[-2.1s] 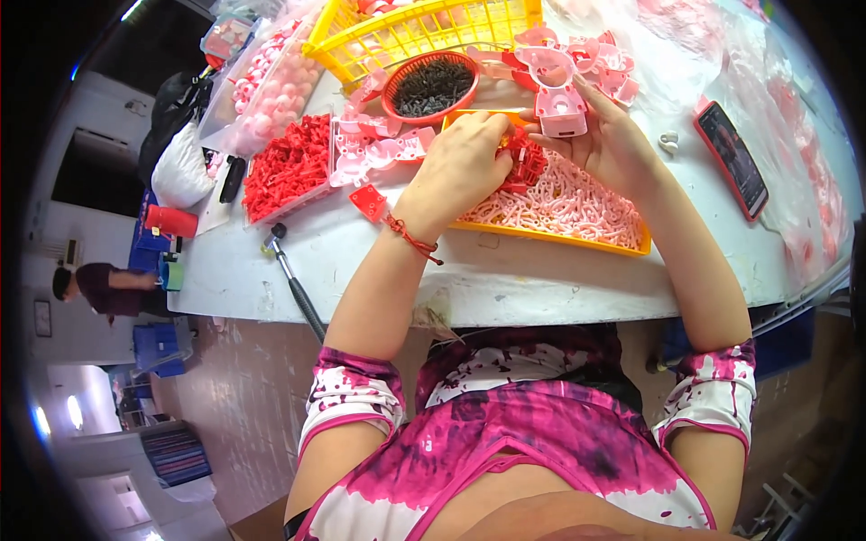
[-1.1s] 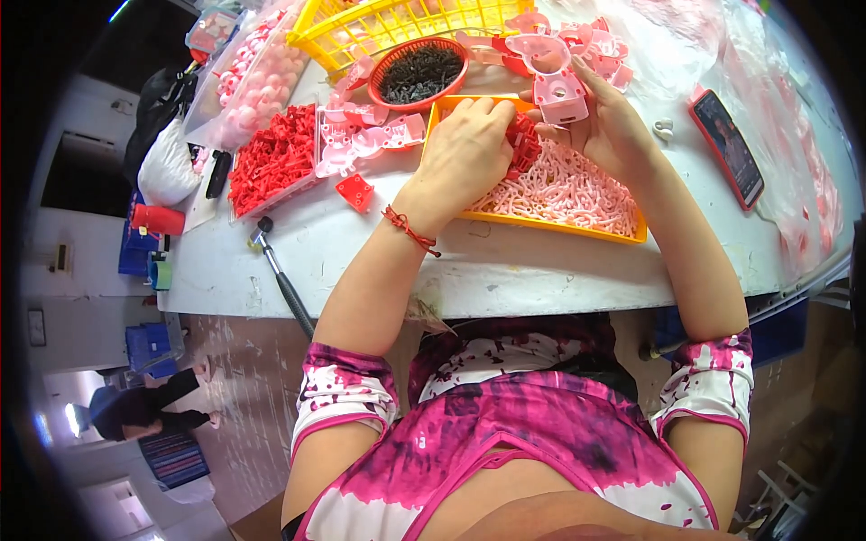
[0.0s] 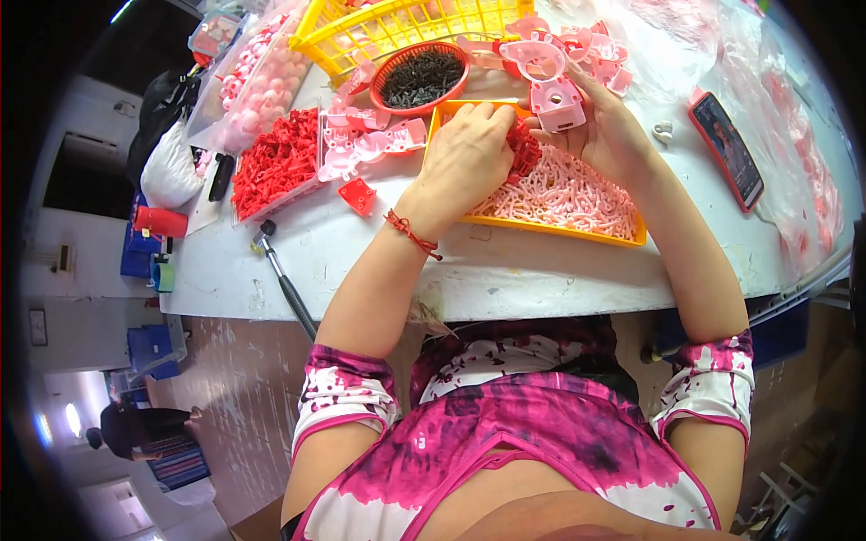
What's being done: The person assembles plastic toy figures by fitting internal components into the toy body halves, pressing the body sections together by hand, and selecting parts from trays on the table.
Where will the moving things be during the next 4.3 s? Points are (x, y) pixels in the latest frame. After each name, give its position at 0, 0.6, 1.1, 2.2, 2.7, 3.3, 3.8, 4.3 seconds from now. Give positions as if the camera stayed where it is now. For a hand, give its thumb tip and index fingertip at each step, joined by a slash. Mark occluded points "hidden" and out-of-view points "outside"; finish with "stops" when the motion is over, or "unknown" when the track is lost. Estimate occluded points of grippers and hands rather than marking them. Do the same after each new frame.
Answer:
right hand: (580, 62)/(537, 80) (575, 66)/(539, 76) (566, 72)/(538, 81) (562, 75)/(536, 86) stops

